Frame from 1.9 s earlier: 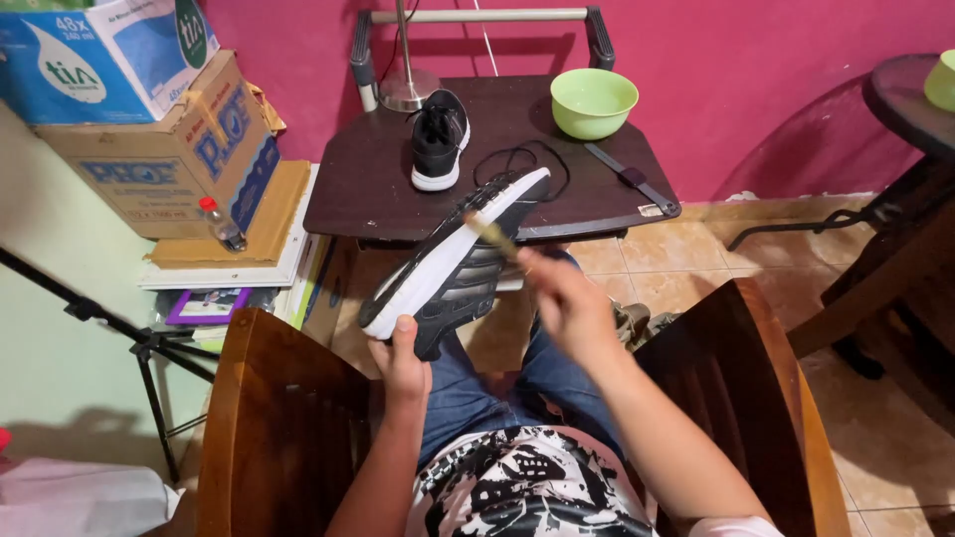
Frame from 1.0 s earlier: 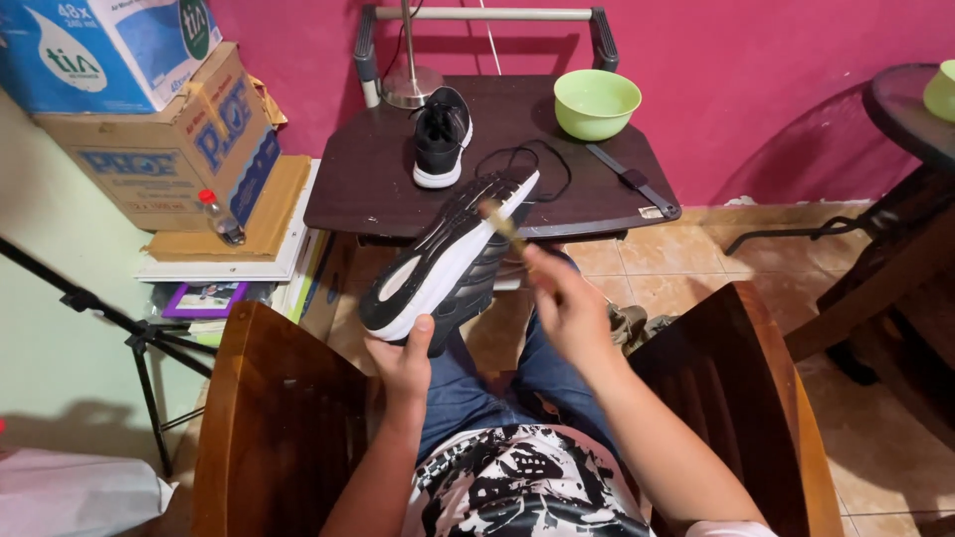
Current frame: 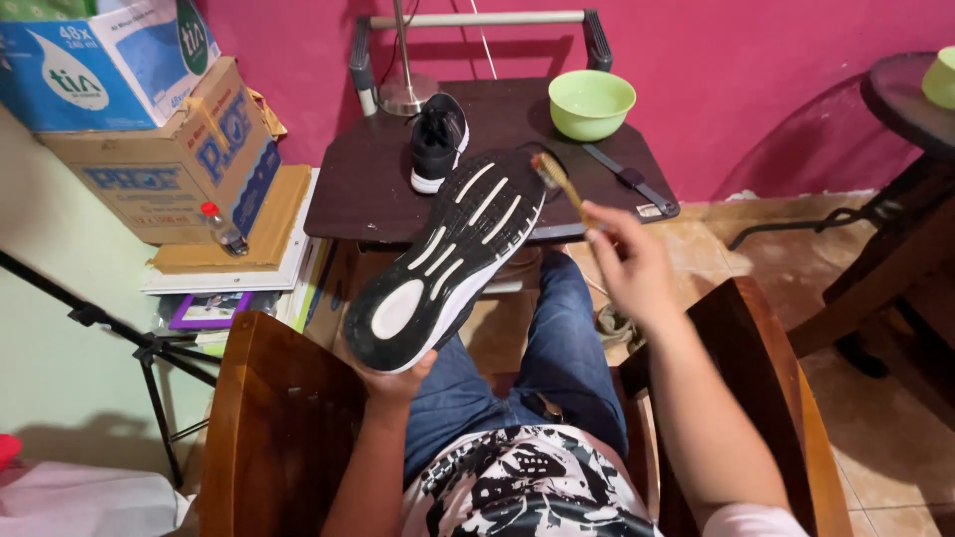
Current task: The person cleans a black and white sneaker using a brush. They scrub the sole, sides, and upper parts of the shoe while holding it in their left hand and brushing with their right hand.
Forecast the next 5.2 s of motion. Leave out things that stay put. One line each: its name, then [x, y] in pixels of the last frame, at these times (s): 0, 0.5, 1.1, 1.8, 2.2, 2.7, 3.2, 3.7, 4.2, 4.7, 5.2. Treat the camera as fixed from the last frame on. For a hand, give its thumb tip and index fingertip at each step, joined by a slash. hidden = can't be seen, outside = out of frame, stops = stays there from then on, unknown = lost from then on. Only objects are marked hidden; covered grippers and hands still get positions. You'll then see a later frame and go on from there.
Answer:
black sneaker with white sole: [451, 257] [464, 269] [478, 278] [469, 268] [466, 268] [445, 260] [445, 259] [452, 261] [458, 257] [456, 262] [443, 261]
yellowish toothbrush: [569, 189] [547, 183] [530, 190] [520, 262] [534, 248] [498, 252] [506, 225] [484, 267] [495, 251] [511, 239] [471, 287]
left hand: [446, 351]/[348, 316] [450, 336]/[403, 292] [440, 345]/[406, 316] [425, 322]/[394, 303] [425, 324]/[402, 299] [429, 324]/[382, 308] [421, 311]/[377, 294] [404, 310]/[390, 296] [406, 311]/[395, 300] [423, 308]/[390, 291] [444, 315]/[383, 290]
right hand: [591, 231]/[582, 203] [576, 219]/[557, 191] [564, 231]/[539, 200] [554, 288]/[533, 264] [564, 274]/[555, 263] [527, 290]/[511, 265] [538, 262]/[520, 240] [525, 294]/[497, 273] [524, 283]/[503, 262] [541, 275]/[519, 248] [506, 311]/[483, 292]

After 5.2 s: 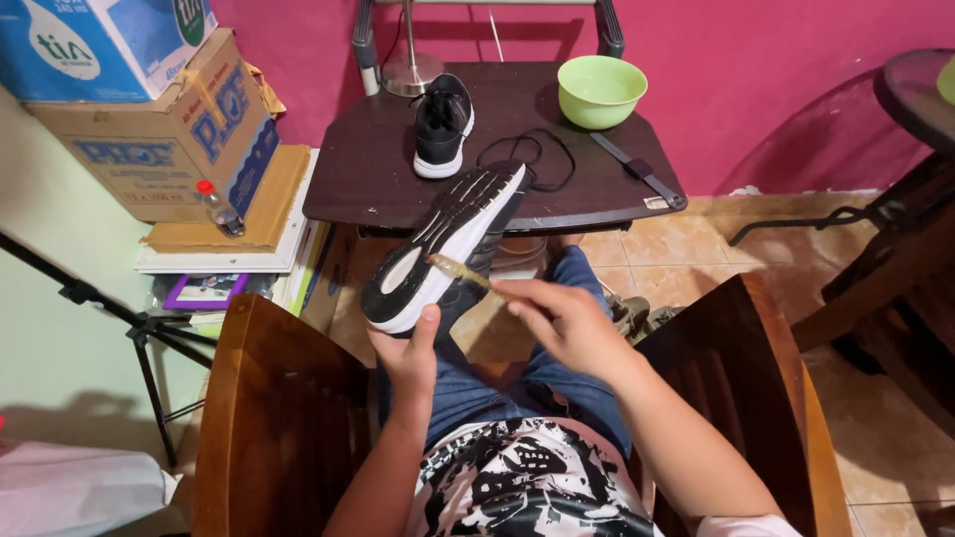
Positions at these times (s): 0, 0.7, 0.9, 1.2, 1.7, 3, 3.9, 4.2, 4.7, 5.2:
black sneaker with white sole: [446, 251] [452, 251] [451, 252] [449, 249] [443, 238] [491, 262] [446, 246] [442, 244] [445, 244] [452, 245]
yellowish toothbrush: [476, 279] [480, 272] [480, 267] [500, 240] [531, 211] [533, 235] [478, 270] [482, 253] [471, 270] [448, 284]
left hand: [446, 306]/[384, 279] [426, 298]/[385, 280] [428, 297]/[386, 280] [428, 296]/[382, 278] [467, 326]/[365, 287] [456, 340]/[415, 309] [433, 302]/[381, 282] [418, 300]/[374, 280] [402, 300]/[381, 278] [406, 298]/[384, 278]
right hand: [511, 304]/[488, 284] [510, 296]/[490, 277] [501, 305]/[488, 284] [528, 284]/[514, 255] [556, 253]/[539, 225] [576, 268]/[547, 242] [500, 305]/[485, 287] [508, 289]/[491, 273] [498, 297]/[485, 279] [484, 315]/[467, 295]

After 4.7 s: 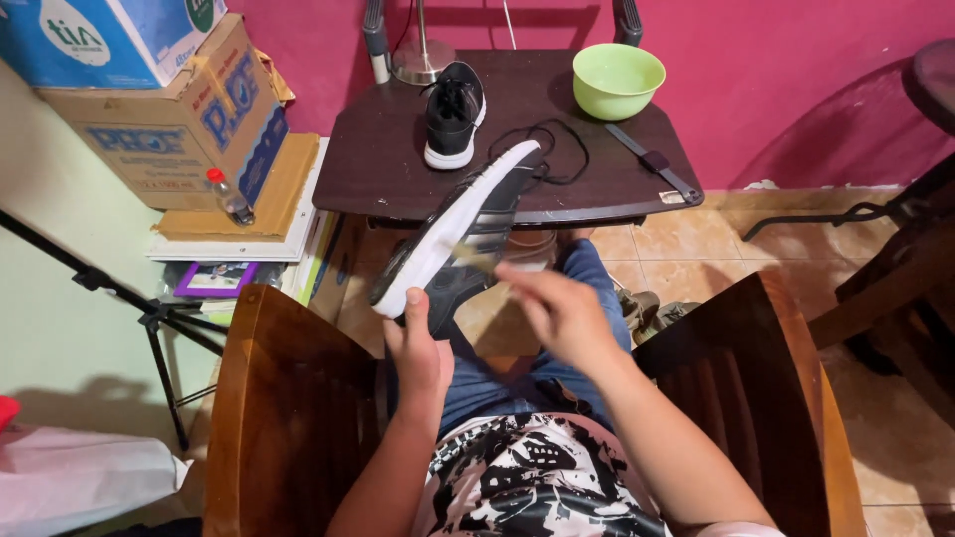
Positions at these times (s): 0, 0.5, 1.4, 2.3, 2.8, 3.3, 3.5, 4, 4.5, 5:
black sneaker with white sole: [458, 237] [465, 239] [452, 248] [450, 231] [497, 258] [501, 268] [508, 276] [480, 243] [477, 257] [478, 265]
yellowish toothbrush: [485, 264] [462, 279] [500, 234] [522, 250] [596, 155] [561, 178] [568, 175] [517, 246] [496, 290] [496, 269]
left hand: [414, 293]/[393, 271] [419, 291]/[396, 271] [443, 284]/[391, 262] [472, 315]/[373, 284] [452, 344]/[409, 310] [443, 354]/[416, 332] [450, 355]/[425, 333] [492, 333]/[406, 280] [475, 293]/[423, 270] [460, 286]/[422, 278]
right hand: [512, 292]/[499, 274] [498, 310]/[481, 290] [520, 280]/[506, 252] [554, 279]/[529, 258] [631, 209]/[612, 176] [609, 228]/[581, 190] [607, 231]/[583, 190] [557, 287]/[530, 258] [531, 316]/[509, 296] [512, 300]/[499, 278]

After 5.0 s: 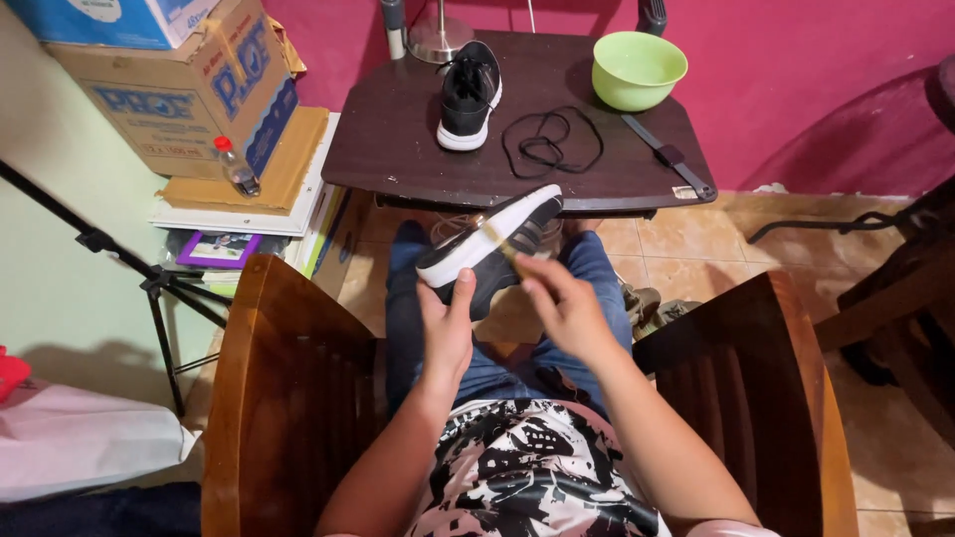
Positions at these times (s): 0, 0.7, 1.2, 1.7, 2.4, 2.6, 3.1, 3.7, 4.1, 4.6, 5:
yellowish toothbrush: [509, 252] [487, 276] [525, 250] [492, 268] [489, 266] [510, 251] [534, 226] [577, 230] [569, 230] [522, 236] [502, 251]
left hand: [471, 268]/[432, 258] [468, 265]/[431, 262] [467, 260]/[432, 251] [481, 277]/[443, 256] [487, 279]/[444, 259] [487, 280]/[443, 260] [481, 282]/[441, 258] [491, 291]/[428, 241] [493, 297]/[434, 240] [497, 300]/[441, 240] [499, 302]/[445, 239]
right hand: [523, 284]/[511, 262] [516, 301]/[499, 285] [556, 286]/[539, 263] [522, 293]/[504, 275] [523, 292]/[509, 274] [534, 282]/[523, 261] [553, 265]/[545, 242] [590, 259]/[577, 238] [583, 257]/[569, 237] [547, 260]/[529, 242] [532, 287]/[513, 262]

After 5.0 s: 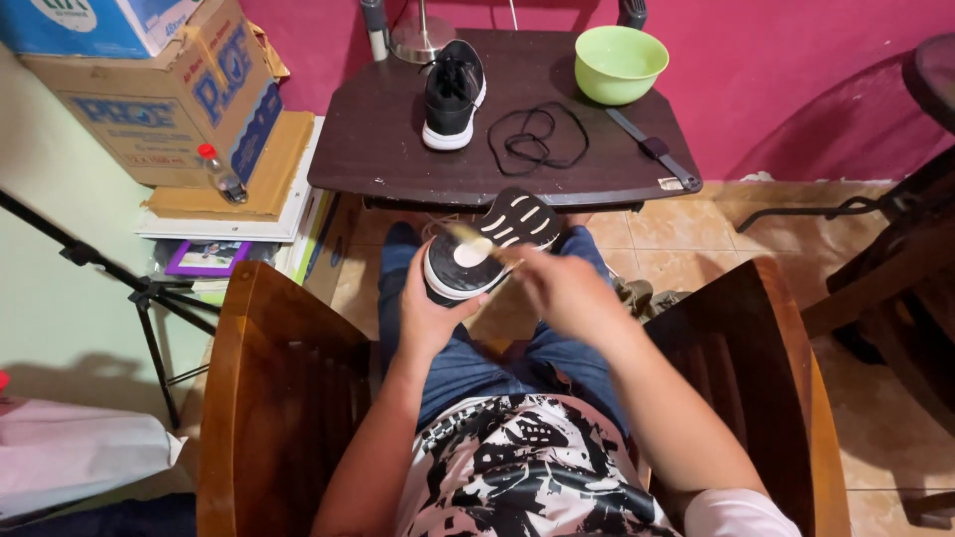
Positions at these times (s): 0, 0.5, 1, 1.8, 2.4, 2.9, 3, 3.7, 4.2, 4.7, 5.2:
black sneaker with white sole: [491, 245] [491, 243] [484, 242] [486, 226] [506, 212] [520, 202] [522, 204] [487, 213] [465, 227] [453, 208] [460, 205]
yellowish toothbrush: [489, 248] [470, 254] [467, 275] [475, 252] [544, 195] [547, 197] [561, 192] [547, 213] [539, 217] [523, 212] [579, 176]
left hand: [488, 299]/[433, 238] [490, 300]/[430, 243] [487, 279]/[419, 248] [468, 253]/[420, 234] [512, 224]/[436, 191] [531, 218]/[457, 173] [534, 218]/[459, 172] [475, 228]/[410, 201] [445, 236]/[389, 234] [418, 251]/[388, 240] [432, 277]/[383, 244]
right hand: [521, 282]/[501, 258] [505, 279]/[484, 259] [495, 294]/[476, 274] [515, 280]/[491, 260] [573, 239]/[556, 209] [579, 244]/[563, 210] [598, 238]/[583, 207] [563, 251]/[554, 228] [551, 254]/[545, 230] [545, 253]/[533, 224] [589, 223]/[589, 191]

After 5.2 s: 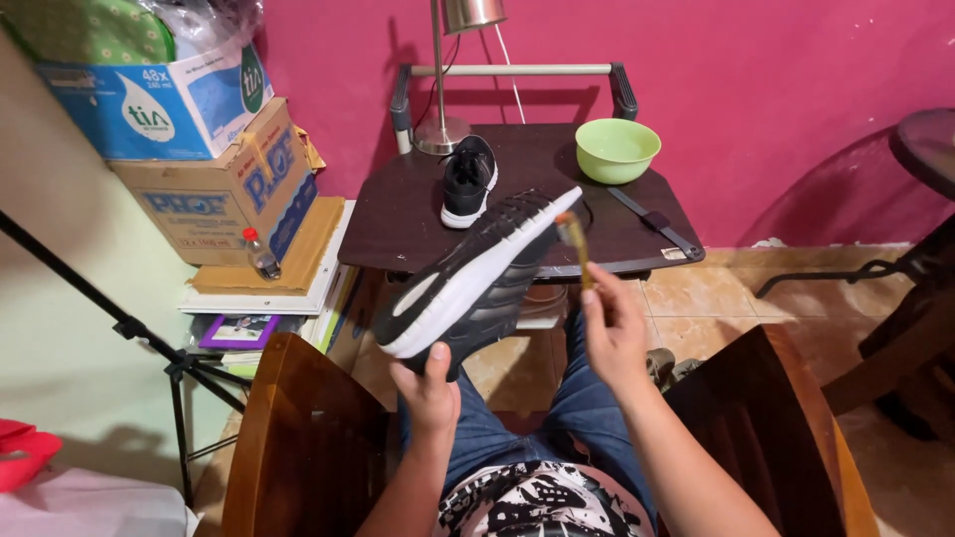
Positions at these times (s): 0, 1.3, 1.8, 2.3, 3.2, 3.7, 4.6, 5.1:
black sneaker with white sole: [475, 279] [458, 282] [433, 266] [466, 272] [481, 277] [475, 276] [460, 281] [461, 266]
yellowish toothbrush: [580, 251] [499, 333] [523, 261] [558, 223] [568, 237] [593, 215] [564, 232] [548, 237]
left hand: [449, 344]/[404, 315] [388, 372]/[352, 365] [435, 337]/[362, 335] [396, 344]/[415, 318] [413, 356]/[428, 320] [403, 359]/[422, 321] [391, 368]/[397, 317] [387, 355]/[410, 317]
right hand: [592, 292]/[590, 264] [563, 362]/[529, 348] [553, 308]/[535, 285] [587, 261]/[570, 236] [590, 278]/[574, 251] [603, 262]/[606, 228] [575, 280]/[573, 249] [563, 275]/[557, 252]

